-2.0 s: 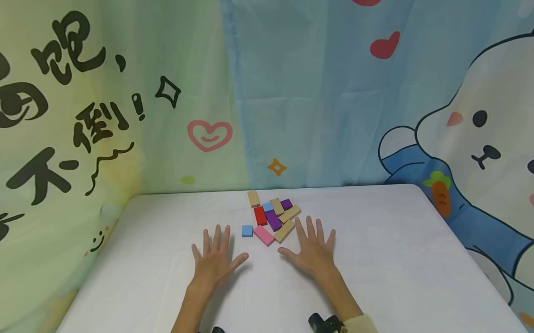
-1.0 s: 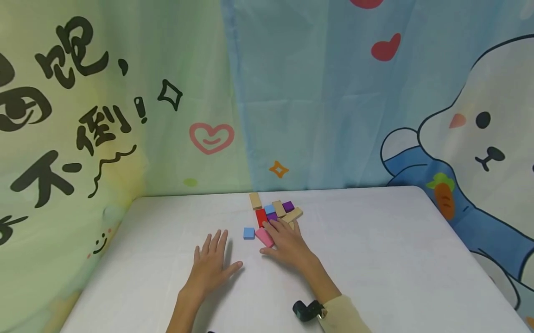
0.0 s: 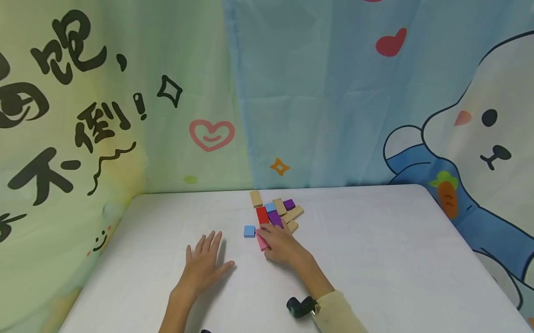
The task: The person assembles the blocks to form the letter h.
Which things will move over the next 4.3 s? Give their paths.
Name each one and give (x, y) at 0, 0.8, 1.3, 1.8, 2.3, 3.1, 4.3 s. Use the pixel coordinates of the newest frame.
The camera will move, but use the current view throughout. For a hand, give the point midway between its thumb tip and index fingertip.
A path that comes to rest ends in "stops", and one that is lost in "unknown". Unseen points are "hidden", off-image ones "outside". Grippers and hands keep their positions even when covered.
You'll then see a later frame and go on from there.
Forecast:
pink rectangular block: (262, 240) (260, 241) (237, 258) (221, 272) (218, 281) stops
right hand: (268, 238) (265, 239) (242, 256) (228, 270) (226, 276) (258, 247) (279, 225)

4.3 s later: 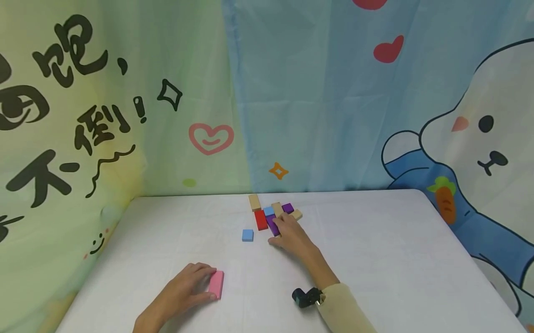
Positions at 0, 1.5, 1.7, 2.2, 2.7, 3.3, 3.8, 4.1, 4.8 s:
long purple block: (273, 225) (270, 231) (270, 230) (270, 231) (266, 232) (224, 261) (224, 259) stops
right hand: (278, 228) (276, 229) (276, 229) (276, 229) (270, 229) (232, 257) (230, 256) (229, 258) (247, 237)

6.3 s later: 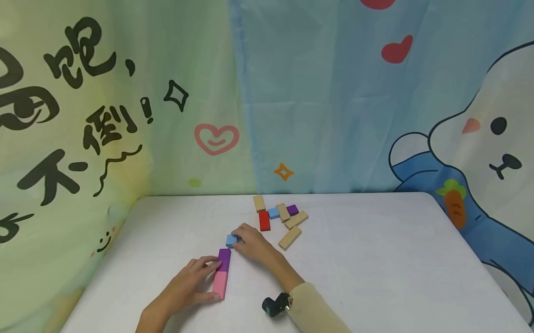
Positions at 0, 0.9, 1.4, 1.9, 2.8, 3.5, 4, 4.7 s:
right hand: (240, 237) (234, 243) (234, 244) (235, 243) (261, 226) (270, 218) (269, 222) (269, 227)

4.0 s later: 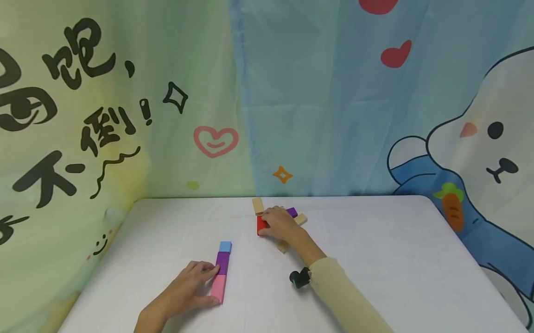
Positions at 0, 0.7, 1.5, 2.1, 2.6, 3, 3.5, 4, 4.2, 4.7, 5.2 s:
red rectangular block: (261, 225) (261, 228) (260, 227) (230, 232) stops
right hand: (268, 224) (268, 229) (267, 227) (238, 230) (233, 233) (234, 235) (235, 234) (234, 235) (235, 235) (255, 227) (295, 229)

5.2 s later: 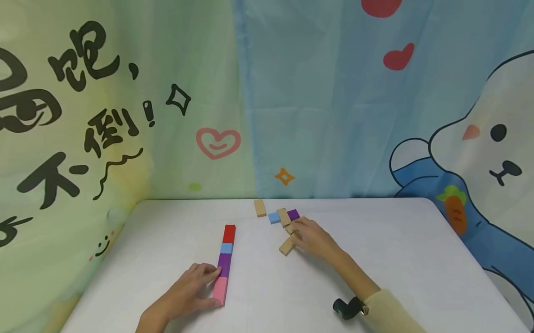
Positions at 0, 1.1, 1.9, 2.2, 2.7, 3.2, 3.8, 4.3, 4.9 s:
plain wooden block: (284, 217) (283, 218) (285, 220) (285, 220) (277, 213) (246, 218) (232, 216) stops
right hand: (297, 231) (285, 217) (289, 218) (289, 218) (279, 213) (252, 216) (239, 216) (238, 216) (240, 220)

